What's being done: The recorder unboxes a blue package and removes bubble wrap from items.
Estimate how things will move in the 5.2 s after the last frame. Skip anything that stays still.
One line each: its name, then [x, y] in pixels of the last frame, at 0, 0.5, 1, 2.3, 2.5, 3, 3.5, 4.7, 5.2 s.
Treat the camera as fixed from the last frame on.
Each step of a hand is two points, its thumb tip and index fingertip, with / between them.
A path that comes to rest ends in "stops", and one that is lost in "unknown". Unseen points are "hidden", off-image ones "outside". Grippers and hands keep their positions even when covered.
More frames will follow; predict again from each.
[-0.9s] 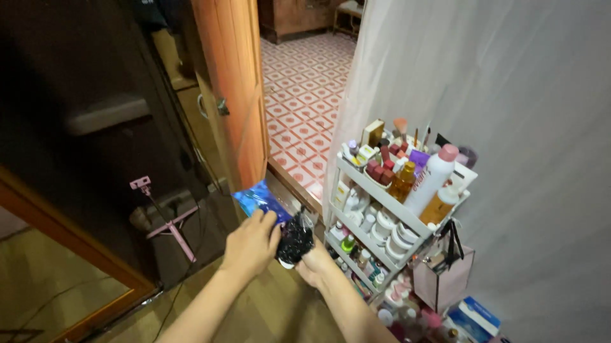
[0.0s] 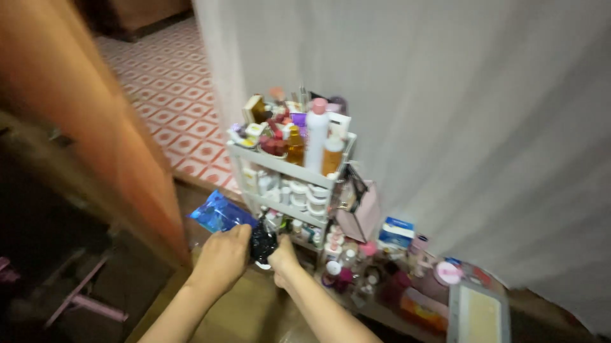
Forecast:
blue plastic package: [221, 214] [263, 244] [351, 300] [393, 325] [387, 323] [415, 317] [481, 324] [468, 331] [526, 338]
white item in black bubble wrap: [264, 244] [289, 259] outside outside outside outside outside outside outside
left hand: [243, 244]/[242, 241] [276, 263]/[267, 264] [363, 335]/[358, 328] outside outside outside outside outside outside
right hand: [274, 240]/[270, 238] [286, 277]/[301, 243] outside/[377, 333] outside outside outside outside outside outside

